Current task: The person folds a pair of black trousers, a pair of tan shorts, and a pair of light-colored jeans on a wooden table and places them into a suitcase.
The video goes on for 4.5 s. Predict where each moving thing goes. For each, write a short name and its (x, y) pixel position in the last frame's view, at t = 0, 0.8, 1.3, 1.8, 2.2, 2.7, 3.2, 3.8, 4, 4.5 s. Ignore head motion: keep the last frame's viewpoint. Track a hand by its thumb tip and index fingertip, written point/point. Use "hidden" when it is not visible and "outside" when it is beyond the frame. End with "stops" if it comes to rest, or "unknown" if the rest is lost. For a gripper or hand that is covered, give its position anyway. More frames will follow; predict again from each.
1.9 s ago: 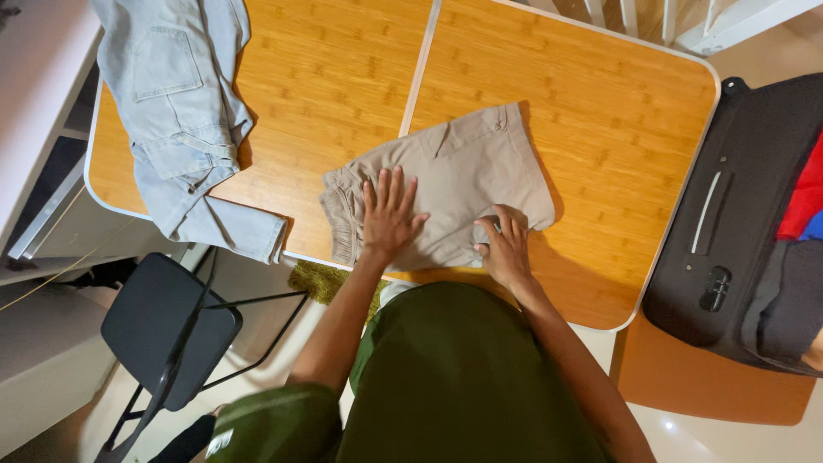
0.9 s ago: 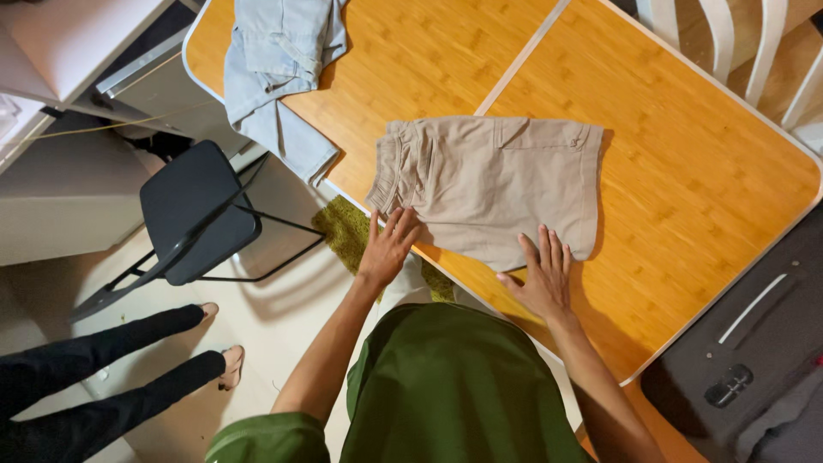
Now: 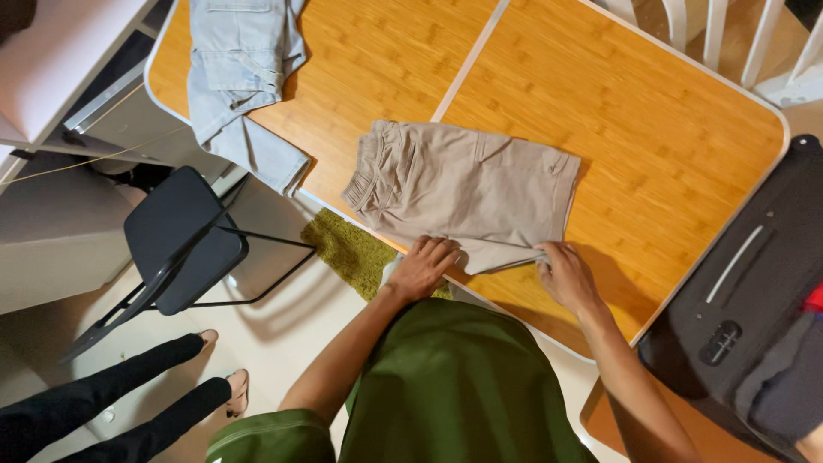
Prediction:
tan shorts: (465, 193) (462, 199) (465, 205) (460, 203) (450, 206) (450, 207) (452, 202) (487, 216) (513, 223) (505, 230)
left hand: (435, 275)/(451, 248) (437, 255)/(446, 244) (444, 241)/(436, 219) (445, 245)/(452, 233) (468, 263)/(471, 244) (487, 264)/(473, 252) (475, 261)/(473, 253) (463, 262)/(471, 241) (444, 258)/(450, 235) (388, 217)/(411, 196)
right hand: (541, 264)/(539, 247) (548, 270)/(544, 266) (552, 261)/(553, 262) (546, 259)/(564, 263) (533, 265)/(535, 270) (530, 272)/(530, 281) (484, 263)/(493, 254) (533, 258)/(541, 262) (559, 260)/(566, 263) (541, 273)/(547, 270)

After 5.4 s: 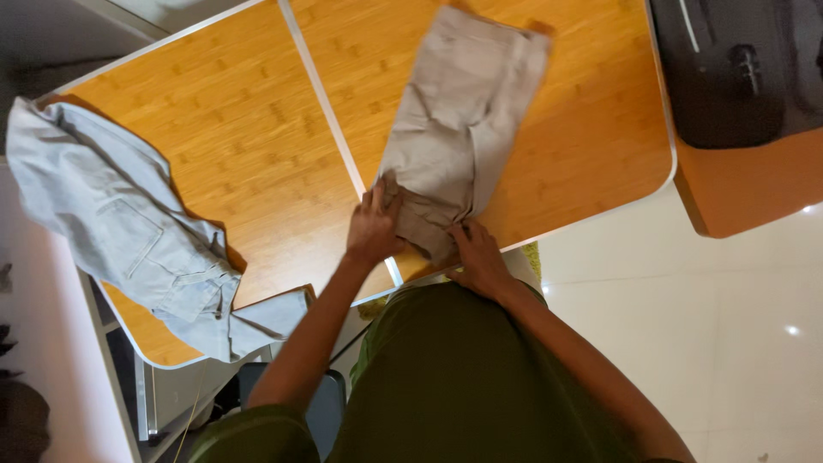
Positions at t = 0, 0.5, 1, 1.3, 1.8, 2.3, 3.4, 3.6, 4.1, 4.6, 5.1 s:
tan shorts: (457, 135) (399, 165) (388, 153) (398, 150) (411, 136) (404, 133) (414, 125) (409, 125) (415, 113) (428, 161) (436, 194)
left hand: (399, 242)/(402, 192) (406, 263)/(404, 241) (415, 245)/(396, 213) (400, 196)/(396, 198) (401, 179)/(399, 190) (399, 181)/(396, 191) (420, 171)/(392, 166) (408, 149)/(386, 156) (407, 128)/(368, 142) (421, 220)/(411, 180) (428, 236)/(416, 197)
right hand: (447, 273)/(449, 230) (461, 261)/(456, 234) (452, 224)/(462, 206) (454, 207)/(466, 185) (451, 225)/(451, 186) (467, 210)/(446, 182) (459, 141)/(468, 128) (451, 132)/(470, 121) (444, 116)/(476, 106) (457, 165)/(481, 165) (464, 224)/(473, 184)

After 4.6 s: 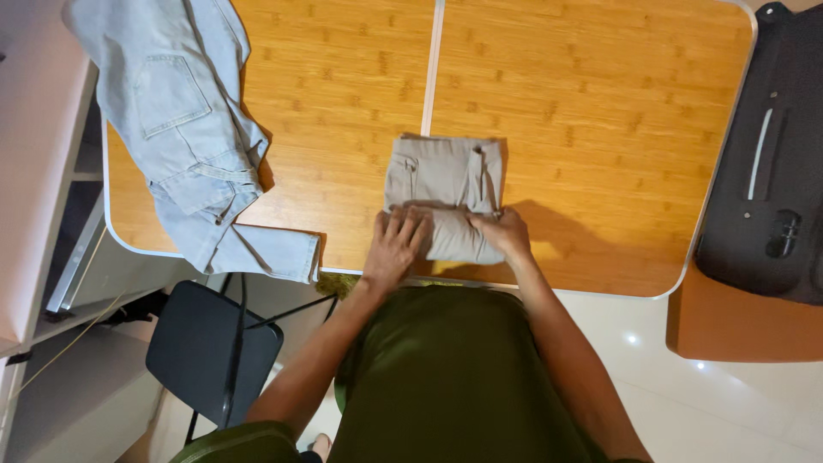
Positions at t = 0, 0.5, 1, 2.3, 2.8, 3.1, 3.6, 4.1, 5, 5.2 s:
tan shorts: (446, 202) (443, 236) (444, 227) (504, 280) (742, 278) (727, 263) (716, 259) (713, 247) (734, 248) (734, 261)
left hand: (417, 253)/(425, 214) (419, 273)/(422, 230) (430, 235)/(396, 208) (522, 289)/(511, 248) outside outside/(799, 187) (807, 173)/(776, 174) (788, 172)/(771, 173) (735, 289)/(800, 230) (733, 291)/(800, 234)
right hand: (471, 217)/(490, 224) (456, 276)/(479, 243) (459, 227)/(503, 191) (512, 320)/(531, 268) (747, 301)/(765, 276) (795, 257)/(758, 255) (792, 252)/(755, 257) (728, 288)/(771, 261) (733, 289)/(777, 294) (722, 316)/(776, 306)

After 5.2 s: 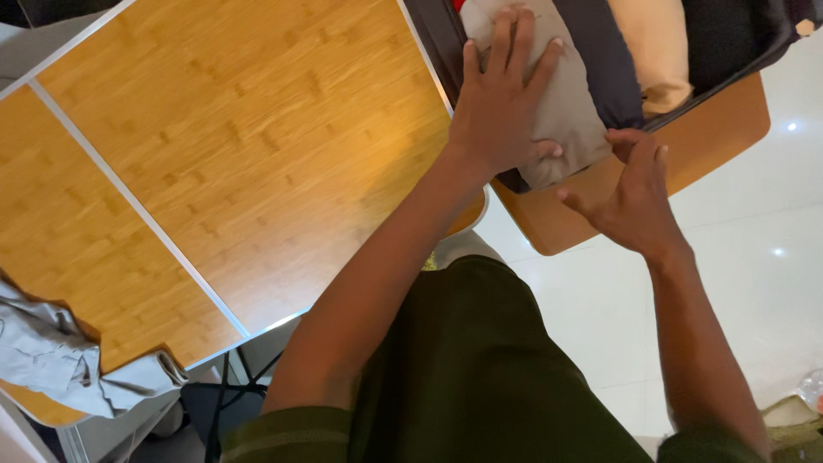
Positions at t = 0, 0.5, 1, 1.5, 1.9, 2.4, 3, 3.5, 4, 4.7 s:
tan shorts: (553, 103) (553, 86) (541, 73) (540, 90) (553, 91) (531, 100) stops
light blue jeans: (54, 358) (54, 358) (54, 358) (54, 358) (54, 358) (54, 358) (95, 418) (105, 406) (84, 418) (104, 398)
left hand: (554, 152)/(556, 39) (545, 124)/(549, 40) (521, 117)/(553, 27) (554, 80)/(505, 2) (579, 65)/(530, 11) (334, 242)/(325, 232) (255, 378)/(232, 395) (247, 337)/(248, 339) (273, 304)/(272, 290) (208, 319)/(195, 312)
right hand: (558, 192)/(610, 136) (547, 146)/(606, 114) (566, 141)/(598, 125) (564, 146)/(581, 131) (554, 145)/(587, 96) (532, 108)/(581, 11) (538, 63)/(576, 18) (349, 254)/(342, 226) (288, 307)/(278, 295) (331, 278)/(330, 253)

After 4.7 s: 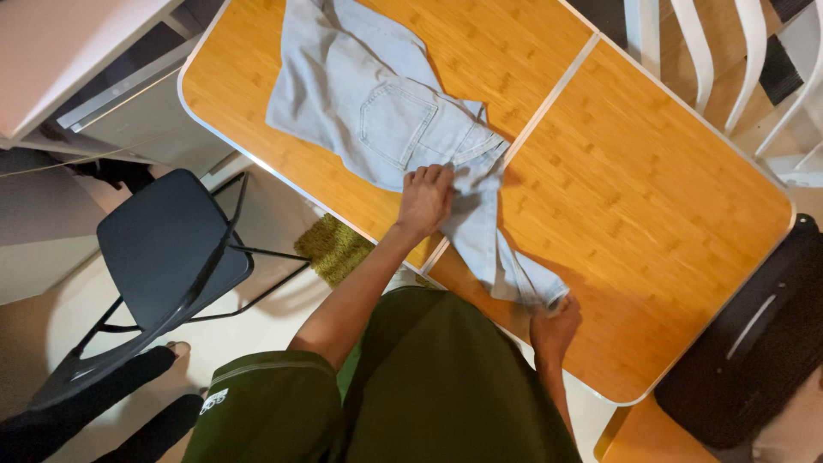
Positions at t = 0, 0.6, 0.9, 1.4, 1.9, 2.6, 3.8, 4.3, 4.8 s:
light blue jeans: (405, 135) (553, 250) (700, 317) (796, 326) outside (476, 170) (525, 143) (495, 169) (483, 167)
left hand: (448, 191)/(450, 174) (626, 322)/(624, 287) outside outside unknown
right hand: (534, 299)/(554, 290) (636, 335)/(644, 291) (788, 440)/(779, 363) (722, 392)/(755, 375) (744, 376)/(809, 364) (575, 304)/(588, 286) unknown

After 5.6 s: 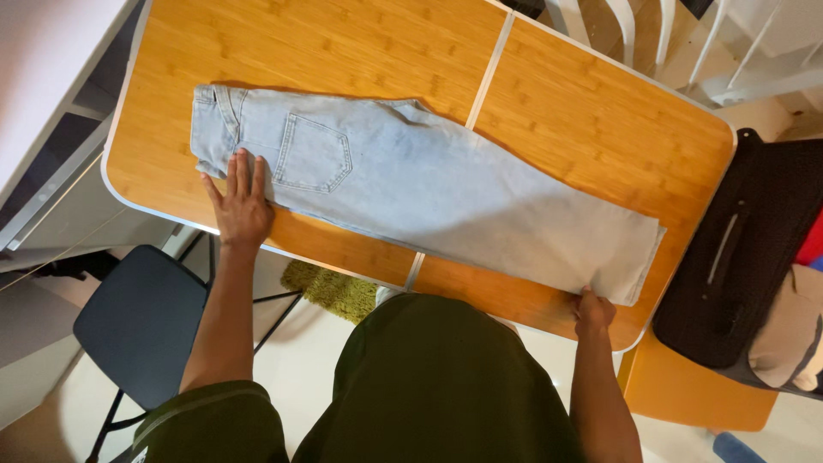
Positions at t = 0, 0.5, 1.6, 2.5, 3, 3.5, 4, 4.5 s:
light blue jeans: (424, 183) (429, 218) (438, 210) (346, 190) (349, 190) (357, 196) (352, 192) (346, 192)
left hand: (256, 195)/(256, 156) (280, 218)/(266, 185) (367, 230)/(346, 208) (264, 192)/(244, 170) (272, 195)/(257, 174) (281, 234)/(285, 209) (263, 210)/(245, 176) (239, 199)/(239, 198)
right hand: (586, 284)/(582, 292) (590, 315)/(592, 317) (648, 285)/(662, 279) (346, 254)/(359, 227) (411, 263)/(424, 255) stops

